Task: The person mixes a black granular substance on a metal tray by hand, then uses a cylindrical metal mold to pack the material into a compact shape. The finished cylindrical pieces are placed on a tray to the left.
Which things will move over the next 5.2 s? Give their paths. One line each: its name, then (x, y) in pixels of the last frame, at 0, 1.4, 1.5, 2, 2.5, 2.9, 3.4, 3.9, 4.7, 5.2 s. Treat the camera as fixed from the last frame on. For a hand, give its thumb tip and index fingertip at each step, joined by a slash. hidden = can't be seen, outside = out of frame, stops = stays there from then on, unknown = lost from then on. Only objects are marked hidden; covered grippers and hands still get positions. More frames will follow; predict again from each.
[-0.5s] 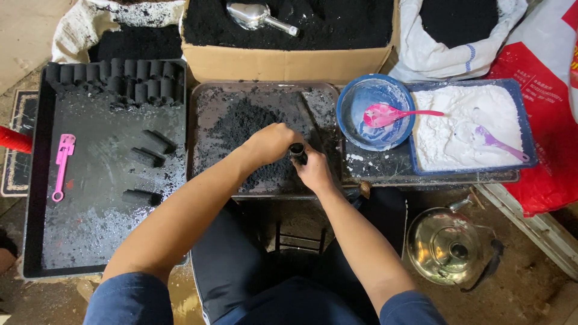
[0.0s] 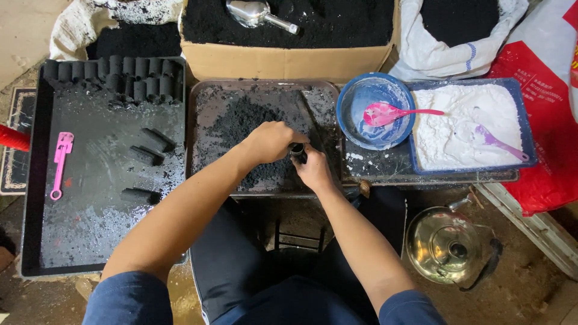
left hand: (288, 147)/(289, 149) (275, 156)/(279, 150) (274, 150)/(278, 143) (292, 135)/(300, 136) (295, 141)/(303, 142) (294, 142)/(297, 143) (297, 142)/(298, 144) (296, 140)/(303, 142) (297, 140)/(303, 141) (288, 142)/(298, 137)

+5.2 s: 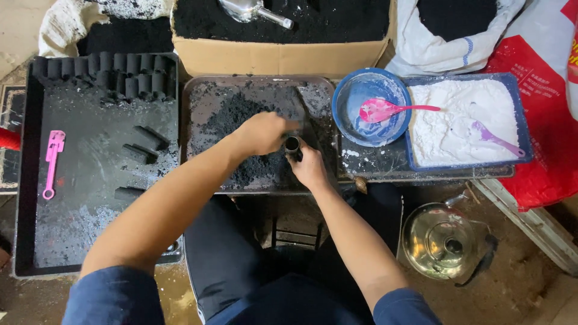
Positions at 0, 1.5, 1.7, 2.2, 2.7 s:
left hand: (282, 138)/(292, 133) (244, 165)/(247, 152) (257, 155)/(259, 143) (279, 134)/(290, 129) (284, 136)/(290, 139)

